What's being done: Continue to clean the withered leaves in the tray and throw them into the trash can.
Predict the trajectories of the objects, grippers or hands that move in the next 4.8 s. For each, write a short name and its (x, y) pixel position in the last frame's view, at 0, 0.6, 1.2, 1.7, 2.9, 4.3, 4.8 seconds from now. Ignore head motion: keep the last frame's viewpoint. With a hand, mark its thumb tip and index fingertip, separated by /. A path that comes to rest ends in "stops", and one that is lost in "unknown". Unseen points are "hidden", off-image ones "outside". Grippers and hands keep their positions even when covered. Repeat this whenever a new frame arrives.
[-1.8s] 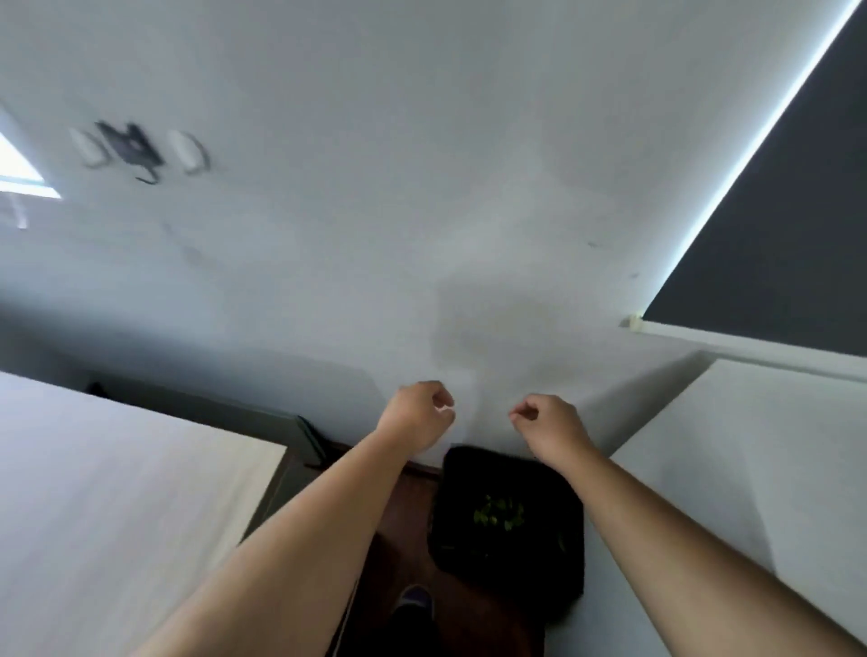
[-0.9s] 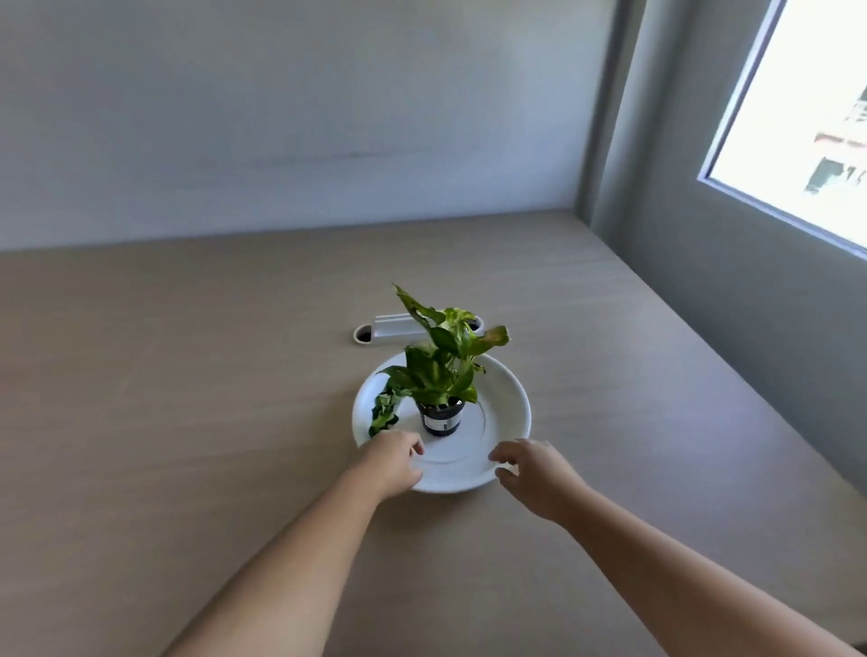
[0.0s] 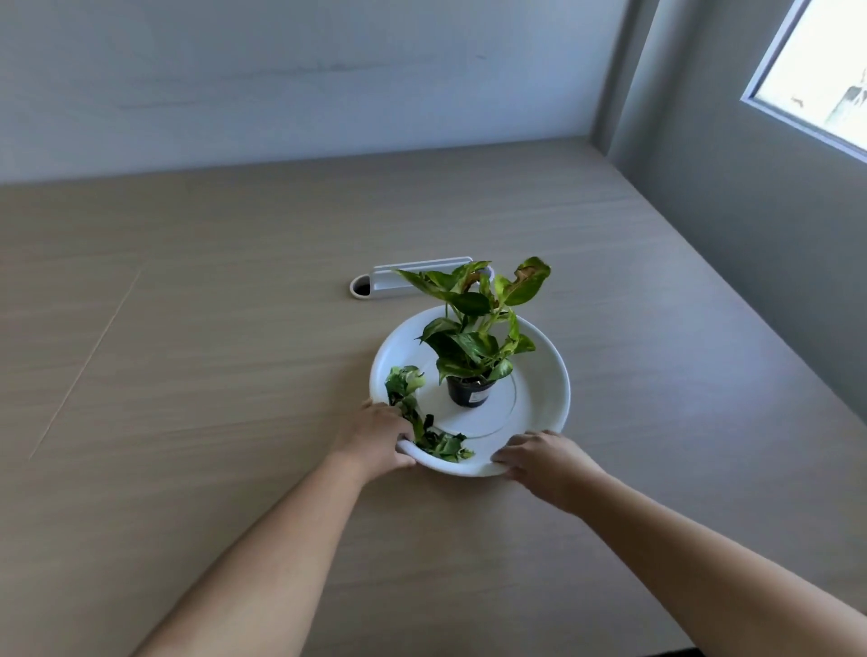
bunch of withered leaves: (405, 397) (439, 434) (457, 441) (450, 418) outside hidden hidden
bunch of withered leaves: (451, 447) (500, 436) (489, 438) (510, 409) outside hidden hidden
left hand: (419, 455)/(413, 439) (461, 472)/(443, 456) (456, 443)/(456, 434) (440, 417)/(447, 416) outside outside (470, 443)/(473, 440)
right hand: (504, 464)/(489, 451) (544, 446)/(513, 439) (500, 436)/(499, 428) (520, 408)/(506, 408) outside outside (575, 440)/(563, 437)

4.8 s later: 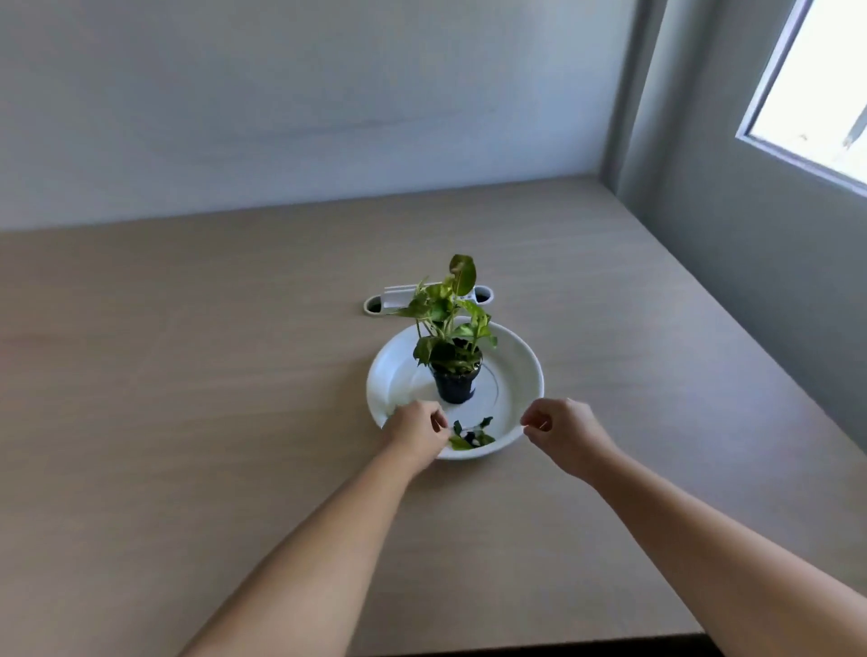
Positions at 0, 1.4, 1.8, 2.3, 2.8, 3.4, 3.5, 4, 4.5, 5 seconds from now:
bunch of withered leaves: hidden (601, 438) outside outside hidden hidden hidden hidden hidden hidden
bunch of withered leaves: (471, 436) (655, 439) outside outside hidden hidden hidden hidden hidden hidden
left hand: (443, 432)/(447, 430) (594, 441)/(606, 443) outside outside outside outside outside (442, 423)/(448, 415) (416, 437)/(413, 407) (408, 413)/(417, 414)
right hand: (533, 430)/(524, 428) (662, 444)/(657, 441) outside outside outside outside outside (514, 419)/(505, 408) (486, 432)/(480, 419) (491, 421)/(478, 425)

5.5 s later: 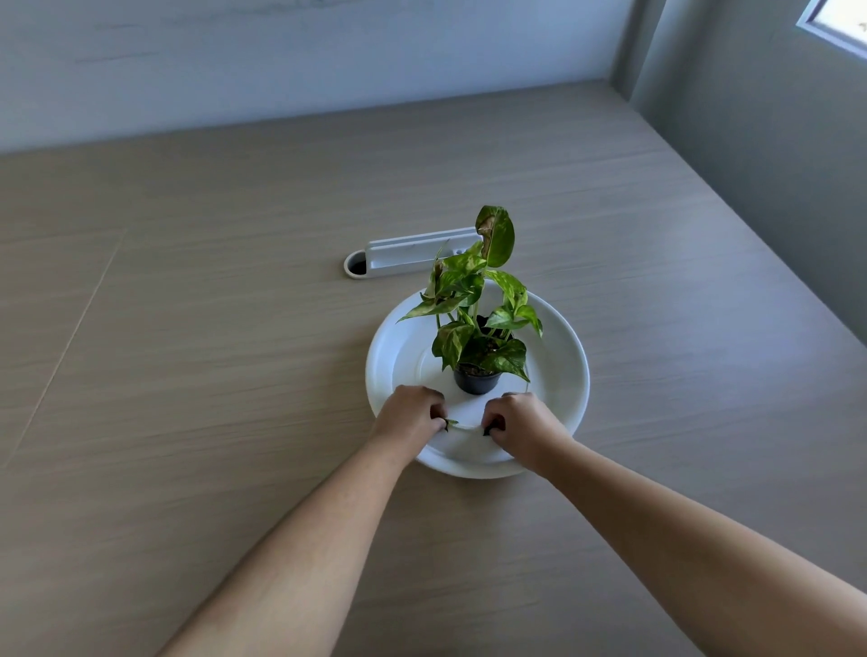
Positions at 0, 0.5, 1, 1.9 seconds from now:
light green leaf scraps: (448, 423) (452, 411) outside hidden
dark green leaf scraps: (490, 427) (561, 412) outside hidden
left hand: (439, 419)/(443, 418) (442, 413)/(449, 413) outside outside
right hand: (499, 425)/(484, 427) (573, 414)/(557, 412) outside outside

